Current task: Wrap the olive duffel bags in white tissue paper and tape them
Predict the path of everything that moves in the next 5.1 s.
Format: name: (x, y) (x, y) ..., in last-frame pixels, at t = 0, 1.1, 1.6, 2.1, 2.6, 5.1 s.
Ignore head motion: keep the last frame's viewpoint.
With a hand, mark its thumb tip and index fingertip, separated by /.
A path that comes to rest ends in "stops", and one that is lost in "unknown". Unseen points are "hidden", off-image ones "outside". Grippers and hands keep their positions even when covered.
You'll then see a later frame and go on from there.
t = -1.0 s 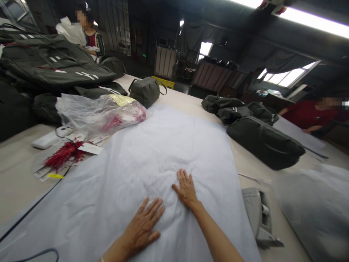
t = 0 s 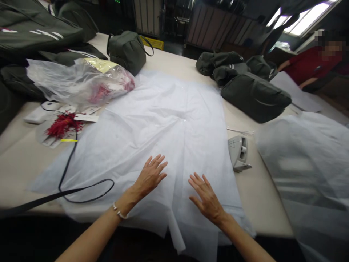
white tissue paper sheet: (143, 142) (127, 158) (127, 165) (126, 158) (126, 169) (130, 166)
left hand: (164, 172)/(167, 163) (138, 224)/(137, 229) outside (105, 224)/(107, 219) (114, 239)/(110, 246) (148, 220)/(152, 203)
right hand: (192, 196)/(188, 181) (165, 218)/(167, 193) (177, 200)/(175, 196) (169, 212)/(173, 198) (170, 217)/(174, 194) (176, 175)/(176, 168)

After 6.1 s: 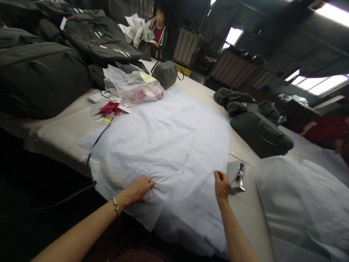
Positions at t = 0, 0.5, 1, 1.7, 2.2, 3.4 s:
strip of clear tape: hidden hidden (242, 188) (197, 209) (153, 230) (151, 229)
left hand: (144, 198)/(153, 188) (143, 197)/(152, 187) (145, 197)/(152, 188) (147, 210)/(150, 202) (148, 223)/(151, 221) (151, 229)/(152, 231)
right hand: (216, 172)/(216, 173) (240, 183)/(242, 187) (247, 185)/(246, 187) (197, 210)/(198, 213) (154, 229)/(156, 233) (154, 227)/(155, 232)

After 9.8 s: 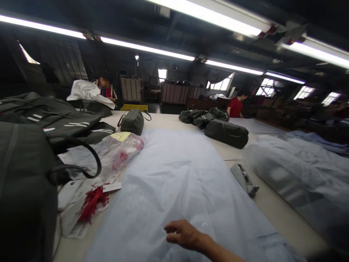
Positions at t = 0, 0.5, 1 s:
olive duffel bag: hidden (143, 169) (180, 149)
right hand: (167, 244)/(163, 233) (177, 202)/(171, 193) (211, 165)/(204, 163)

